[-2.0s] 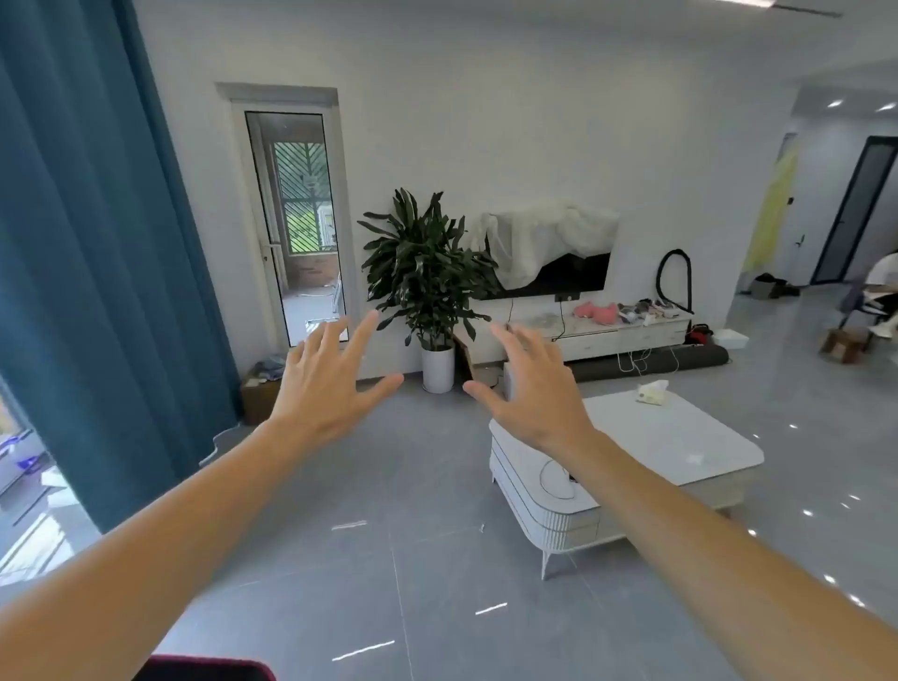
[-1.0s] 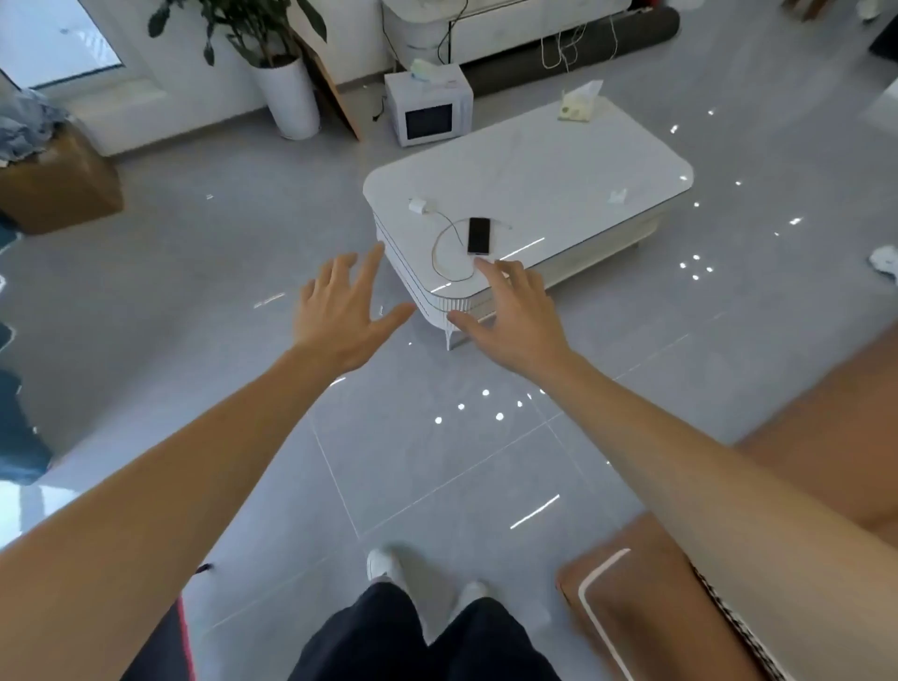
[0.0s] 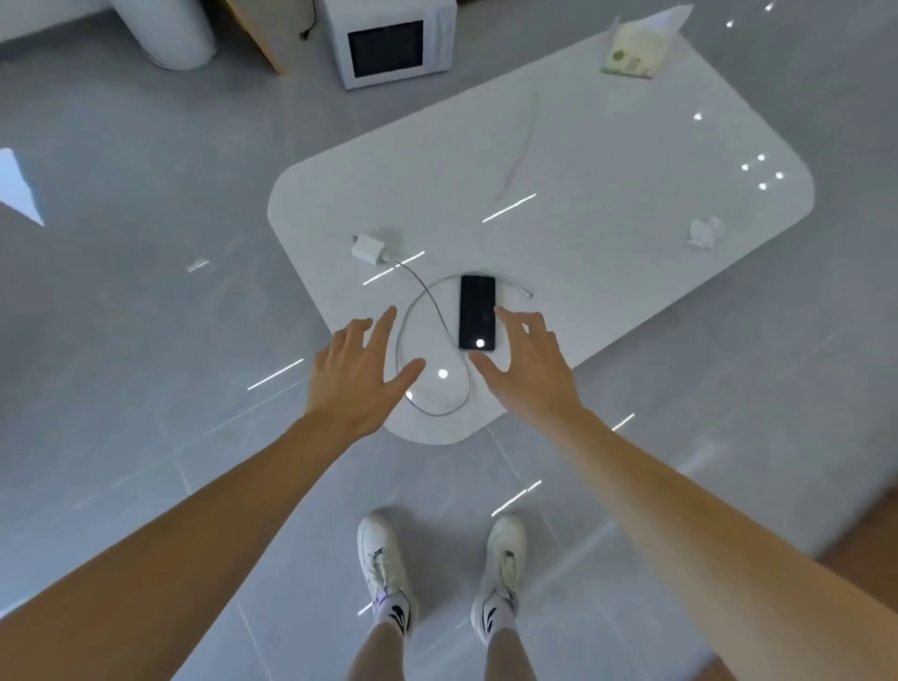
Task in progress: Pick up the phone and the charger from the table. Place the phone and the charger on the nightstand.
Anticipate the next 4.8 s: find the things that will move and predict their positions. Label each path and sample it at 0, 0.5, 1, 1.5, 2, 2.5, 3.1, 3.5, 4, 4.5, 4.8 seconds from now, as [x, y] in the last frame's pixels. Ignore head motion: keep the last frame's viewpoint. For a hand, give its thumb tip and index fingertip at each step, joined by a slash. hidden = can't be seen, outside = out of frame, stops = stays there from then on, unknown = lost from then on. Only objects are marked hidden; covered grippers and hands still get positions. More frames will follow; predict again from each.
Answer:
black smartphone: [477, 312] [477, 312] [471, 304] [471, 306] [483, 315] [493, 325] [257, 442] hidden hidden hidden hidden
white charger with cable: [369, 248] [369, 248] [369, 245] [372, 251] [383, 266] [405, 295] outside hidden hidden hidden hidden
left hand: [417, 357]/[384, 309] [431, 293]/[399, 291] [393, 237]/[366, 257] [388, 249]/[384, 256] [400, 270]/[380, 274] [422, 291]/[408, 300] outside unknown
right hand: [475, 350]/[501, 305] [459, 313]/[492, 287] [459, 315]/[489, 289] [459, 318]/[487, 290] [464, 326]/[490, 300] [462, 334]/[501, 302] [138, 546]/[235, 351] unknown

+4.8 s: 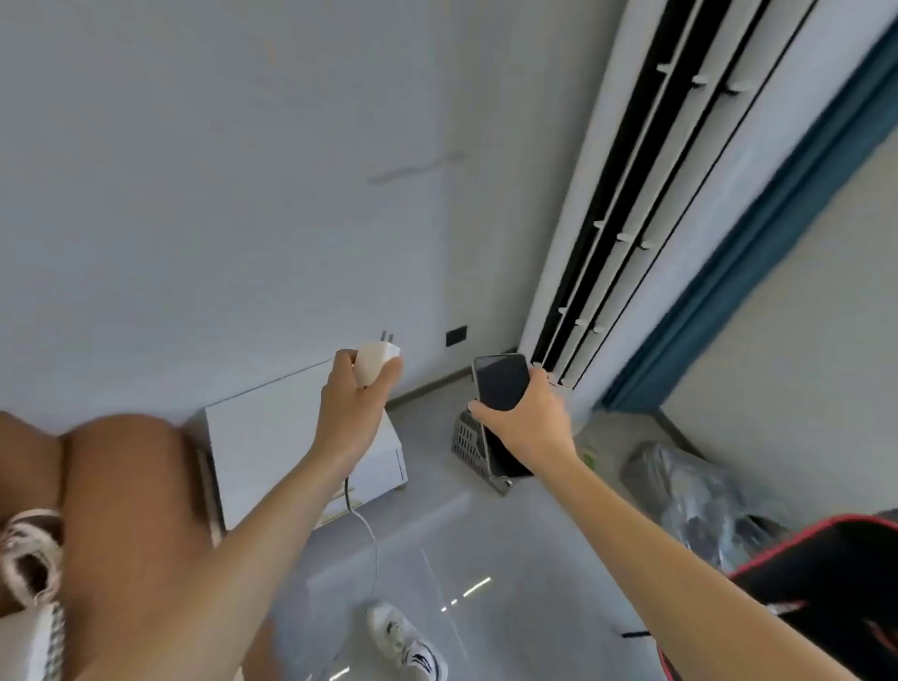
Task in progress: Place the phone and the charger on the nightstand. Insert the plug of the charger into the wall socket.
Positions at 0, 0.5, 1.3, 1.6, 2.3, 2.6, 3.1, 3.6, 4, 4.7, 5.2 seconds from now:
black smartphone: [504, 404] [365, 351] [335, 382] stops
white charger with cable: [375, 361] [305, 352] [317, 401] [314, 403] [340, 389] [362, 387] [421, 350] [459, 348] [451, 354] stops
left hand: [395, 358]/[377, 362] [318, 345]/[307, 359] [324, 394]/[319, 407] [321, 397]/[316, 409] [347, 378]/[343, 388] [373, 381]/[361, 387] [366, 412]/[360, 427] [350, 398]/[344, 408] [363, 373]/[366, 379] [396, 367]/[396, 374] [395, 366]/[396, 374]
right hand: [469, 402]/[513, 380] [345, 357]/[373, 333] [326, 392]/[342, 373] [318, 389]/[338, 376] [337, 374]/[346, 389] [354, 377]/[367, 380] [419, 347]/[426, 347] [461, 349]/[470, 345] [455, 352]/[462, 345] [455, 348]/[461, 347] [452, 342]/[458, 345]

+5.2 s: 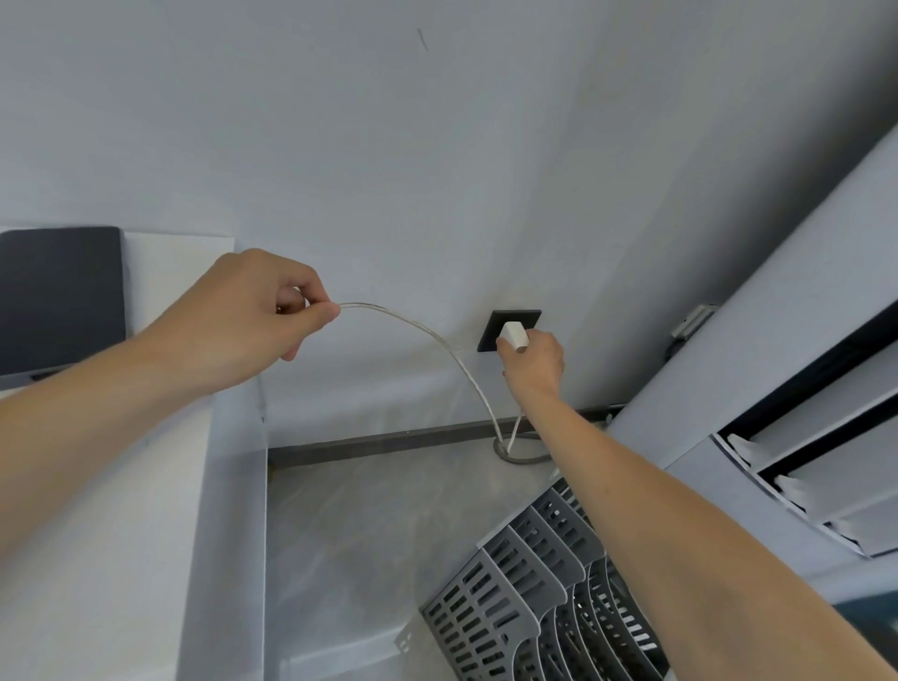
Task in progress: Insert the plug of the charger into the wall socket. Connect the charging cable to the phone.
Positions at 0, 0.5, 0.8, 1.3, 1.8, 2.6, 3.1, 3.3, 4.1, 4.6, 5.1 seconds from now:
black smartphone: [59, 299] [59, 299] [59, 299] [59, 299] [59, 299] [59, 299] [59, 299] [59, 299] [59, 299] [86, 317] outside
white charger with cable: [514, 336] [512, 333] [511, 330] [510, 329] [506, 332] [491, 368] [467, 364] [473, 360] [473, 340] [497, 348] [499, 350]
left hand: [334, 304]/[327, 331] [336, 302]/[329, 329] [339, 303]/[329, 331] [335, 304]/[327, 328] [338, 304]/[328, 329] [145, 372]/[155, 389] outside/[41, 270] outside/[29, 235] outside/[83, 257] [8, 334]/[143, 276] outside/[28, 286]
right hand: [502, 336]/[511, 351] [501, 333]/[515, 346] [499, 334]/[515, 341] [497, 331]/[513, 340] [490, 316]/[516, 306] [400, 284]/[391, 298] [178, 354]/[194, 319] [140, 425]/[162, 389] [332, 347]/[350, 342] [312, 344]/[305, 329] [308, 318]/[281, 317]

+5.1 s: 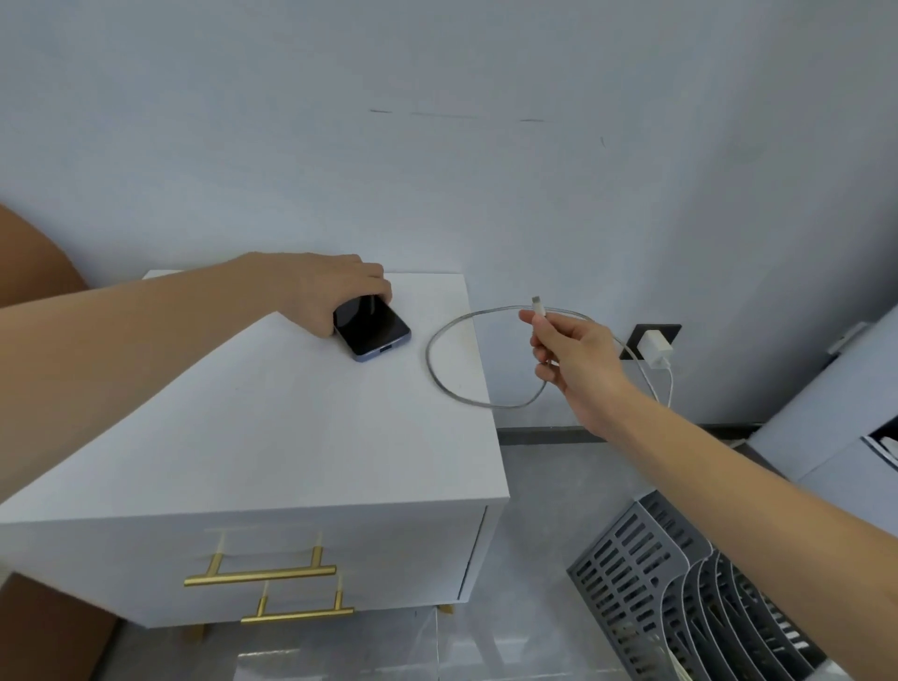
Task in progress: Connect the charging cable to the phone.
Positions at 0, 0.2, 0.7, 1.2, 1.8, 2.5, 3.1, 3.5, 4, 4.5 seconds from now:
black smartphone: [366, 320] [373, 306] [442, 298] [443, 299] [444, 310] [431, 330] stops
left hand: [327, 327]/[373, 305] [335, 323]/[378, 296] [408, 320]/[446, 282] [409, 320]/[443, 281] [403, 321]/[438, 293] [388, 316]/[450, 305] [357, 340]/[363, 314] stops
right hand: [535, 322]/[520, 321] [505, 321]/[497, 347] [476, 326]/[468, 339] [483, 323]/[473, 331] [481, 340]/[469, 340] [461, 369]/[472, 337] [475, 367]/[481, 348] [472, 362]/[479, 347] stops

